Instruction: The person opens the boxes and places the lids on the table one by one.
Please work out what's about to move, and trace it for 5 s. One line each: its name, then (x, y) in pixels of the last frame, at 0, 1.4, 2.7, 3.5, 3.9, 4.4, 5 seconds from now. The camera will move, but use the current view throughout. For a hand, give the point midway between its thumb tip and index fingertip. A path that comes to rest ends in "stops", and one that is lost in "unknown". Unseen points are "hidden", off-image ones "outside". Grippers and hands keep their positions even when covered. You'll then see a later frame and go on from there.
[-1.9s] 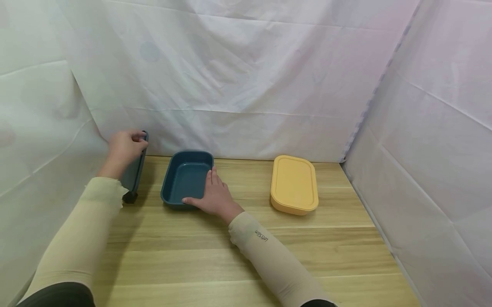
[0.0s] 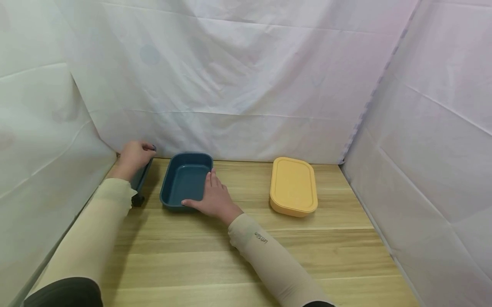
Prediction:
dark teal lid: (140, 177) (145, 181) (130, 174) (129, 176) (128, 177) (128, 178) (143, 185)
left hand: (153, 151) (158, 157) (162, 163) (164, 165) (164, 166) (164, 167) (157, 164)

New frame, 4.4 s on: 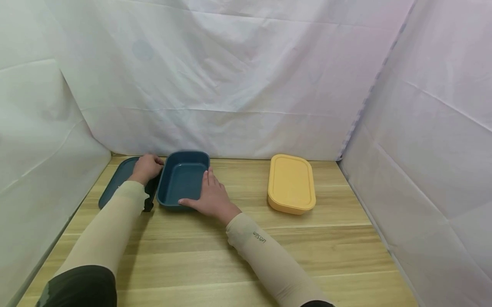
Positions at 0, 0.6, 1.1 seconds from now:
dark teal lid: (125, 177) (140, 185) (140, 185)
left hand: (161, 166) (153, 163) (152, 156)

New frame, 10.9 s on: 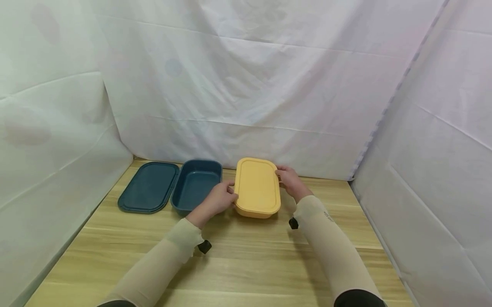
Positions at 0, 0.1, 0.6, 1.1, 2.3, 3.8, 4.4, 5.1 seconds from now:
left hand: (238, 190) (237, 191) (239, 193) (238, 197) (252, 194) stops
right hand: (275, 169) (275, 169) (274, 172) (276, 172) (275, 172) (265, 173) stops

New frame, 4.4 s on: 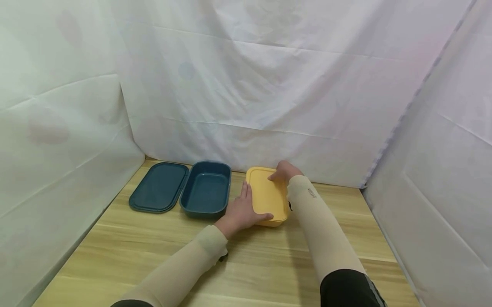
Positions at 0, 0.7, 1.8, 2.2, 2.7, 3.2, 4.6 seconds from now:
right hand: (274, 179) (273, 179) (273, 178) (273, 178) (274, 177) (277, 172) (283, 174)

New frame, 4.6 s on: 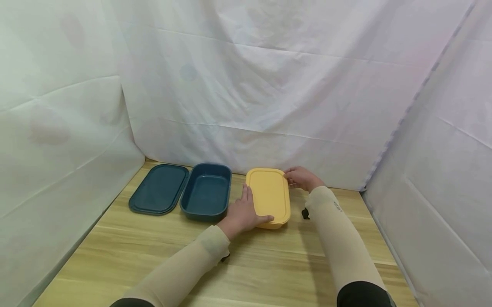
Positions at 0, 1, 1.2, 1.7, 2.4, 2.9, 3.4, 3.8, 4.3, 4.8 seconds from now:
yellow lid: (268, 195) (268, 195) (268, 195) (268, 195) (270, 191) (281, 189) (289, 188) (292, 189) (296, 190) (303, 190)
right hand: (283, 176) (286, 175) (286, 175) (287, 176) (288, 174) (301, 174) (311, 175) (314, 176) (318, 174) (324, 171)

